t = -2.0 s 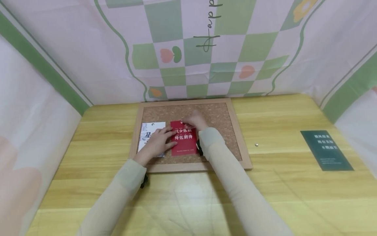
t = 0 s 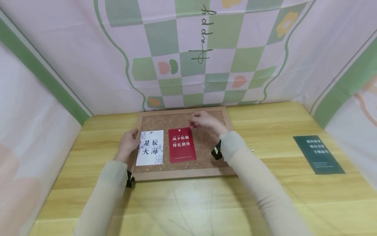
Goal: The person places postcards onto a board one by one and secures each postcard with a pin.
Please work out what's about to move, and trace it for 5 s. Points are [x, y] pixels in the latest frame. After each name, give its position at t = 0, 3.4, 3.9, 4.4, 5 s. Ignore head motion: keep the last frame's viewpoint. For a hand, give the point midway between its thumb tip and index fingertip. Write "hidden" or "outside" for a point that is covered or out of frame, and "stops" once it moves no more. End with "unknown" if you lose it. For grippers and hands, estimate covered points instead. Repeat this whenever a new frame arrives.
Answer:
dark green postcard: [318, 155] hidden hidden [307, 139] [295, 120]

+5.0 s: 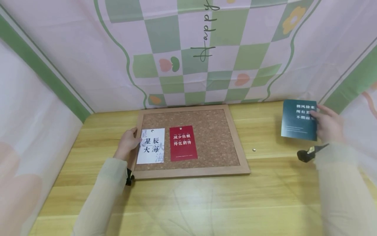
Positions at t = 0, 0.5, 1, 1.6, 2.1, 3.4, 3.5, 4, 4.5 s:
dark green postcard: [299, 120] [280, 116] [261, 112] [236, 121] [223, 129] [215, 139] stops

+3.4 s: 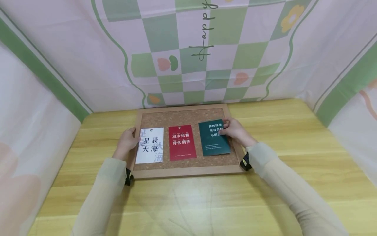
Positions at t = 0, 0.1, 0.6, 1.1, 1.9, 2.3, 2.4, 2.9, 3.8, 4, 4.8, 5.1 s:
right hand: [228, 126] [227, 126] [227, 127] [227, 127] [227, 127] [227, 127] [227, 128] [227, 127] [248, 133] [252, 137] [257, 147] [258, 149]

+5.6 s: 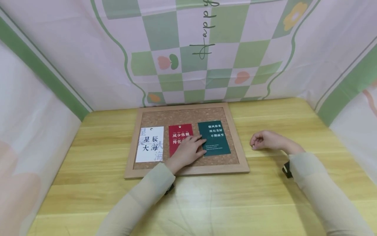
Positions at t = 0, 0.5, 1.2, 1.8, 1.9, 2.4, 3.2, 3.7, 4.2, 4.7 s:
small metal thumbtack: [252, 146] [250, 143] [243, 135] [232, 128] [231, 128] [222, 121] [214, 119] [209, 122] stops
right hand: [260, 148] [258, 143] [251, 135] [241, 129] [240, 129] [231, 122] [222, 117] [217, 120] stops

